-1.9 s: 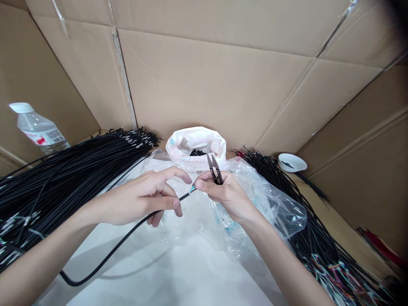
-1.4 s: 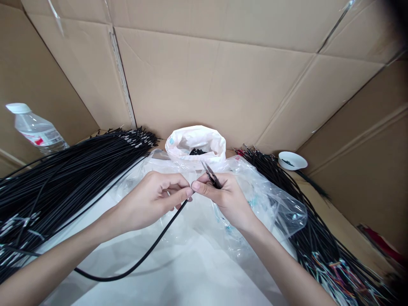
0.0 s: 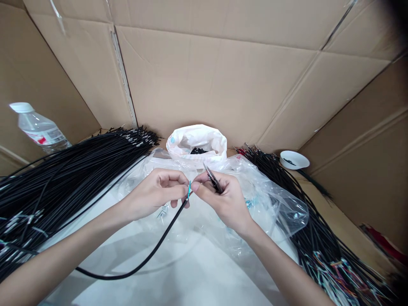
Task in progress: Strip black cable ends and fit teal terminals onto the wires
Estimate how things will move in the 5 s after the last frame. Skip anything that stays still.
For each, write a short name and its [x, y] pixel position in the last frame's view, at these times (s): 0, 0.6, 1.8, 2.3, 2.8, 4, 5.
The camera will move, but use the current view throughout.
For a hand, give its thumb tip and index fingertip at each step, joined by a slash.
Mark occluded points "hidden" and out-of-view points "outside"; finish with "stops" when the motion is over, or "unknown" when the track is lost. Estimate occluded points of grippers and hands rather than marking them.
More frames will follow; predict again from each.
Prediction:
black cable with stripped end: [135, 271] [138, 260] outside hidden hidden hidden [170, 240]
black thread snips: [214, 180] [214, 178] [167, 223] [105, 302] outside [150, 292] [284, 242]
left hand: [189, 193]/[187, 200] [181, 185]/[185, 184] [96, 249]/[86, 267] unknown
right hand: [191, 185]/[195, 193] [186, 190]/[199, 196] [92, 283]/[141, 247] unknown

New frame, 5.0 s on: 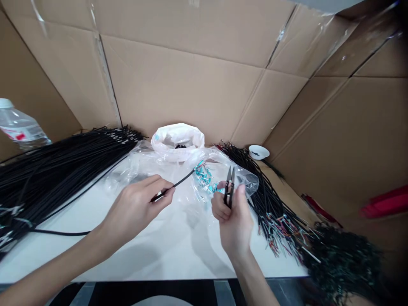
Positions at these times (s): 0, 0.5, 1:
black cable with stripped end: [154, 199] [169, 196] [184, 193]
black thread snips: [229, 188] [230, 189] [221, 192]
right hand: [240, 180]/[218, 188] [221, 192]/[235, 200] [214, 194]/[231, 202]

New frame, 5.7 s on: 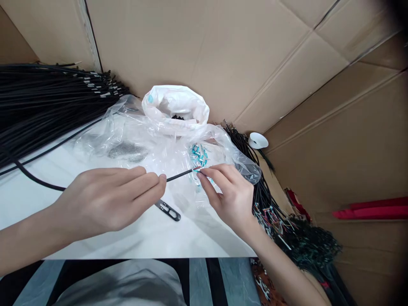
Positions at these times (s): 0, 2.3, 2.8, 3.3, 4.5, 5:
black cable with stripped end: hidden [159, 213] [169, 203] [170, 199] [165, 177] [165, 179]
right hand: [203, 176]/[201, 175] [203, 227]/[204, 232] [213, 205]/[212, 211] [207, 191]/[205, 196] [196, 200]/[195, 198] [180, 211]/[177, 211]

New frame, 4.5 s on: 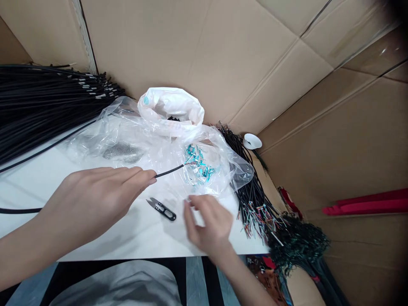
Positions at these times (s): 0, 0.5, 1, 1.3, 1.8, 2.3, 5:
black cable with stripped end: [159, 175] [159, 177] [159, 194] [153, 215] [148, 226] [149, 223] hidden
black thread snips: [162, 209] [168, 205] [205, 193] [192, 215] [182, 229] [182, 229] [175, 230]
left hand: [133, 182]/[150, 180] [128, 186]/[146, 186] [116, 207]/[148, 205] [119, 223]/[143, 223] [117, 230]/[136, 235] [118, 229]/[137, 234] unknown
right hand: [190, 198]/[189, 195] [176, 210]/[173, 210] [212, 197]/[200, 202] [193, 221]/[188, 221] [179, 233]/[179, 230] [179, 231]/[181, 234] [172, 228]/[178, 242]

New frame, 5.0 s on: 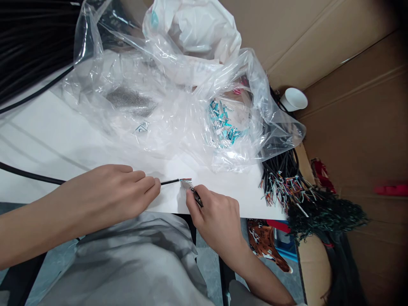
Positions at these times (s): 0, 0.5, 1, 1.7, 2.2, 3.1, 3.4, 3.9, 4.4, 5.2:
black cable with stripped end: hidden hidden [160, 176] [162, 186] [163, 197] [166, 203] [168, 204] [167, 226] [163, 206] [162, 197]
black thread snips: [194, 193] [210, 191] [205, 183] stops
right hand: [190, 190]/[196, 203] [202, 188]/[203, 196] [202, 188]/[208, 171] [220, 181]/[197, 175] [212, 190]/[199, 185] [207, 198]/[204, 198] [212, 195]/[211, 203] [222, 231]/[212, 238] [221, 201]/[212, 210] [252, 120]/[246, 110]

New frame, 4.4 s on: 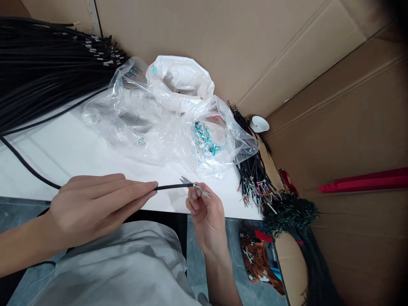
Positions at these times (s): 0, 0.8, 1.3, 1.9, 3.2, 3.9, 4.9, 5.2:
black cable with stripped end: [160, 188] [161, 178] [161, 180] [160, 192] [150, 204] [148, 203] [148, 203] [148, 207]
left hand: [145, 195]/[159, 186] [150, 188]/[160, 179] [150, 190]/[158, 181] [155, 190]/[135, 207] [153, 197]/[139, 215] [150, 196]/[134, 215] [147, 196]/[132, 208] [125, 208]/[139, 206]
right hand: [200, 187]/[195, 197] [225, 137]/[221, 130] [198, 185]/[198, 183] [195, 202]/[193, 211] [193, 231]/[189, 231] [189, 233]/[187, 233] [189, 227]/[196, 238] [191, 216]/[196, 219]

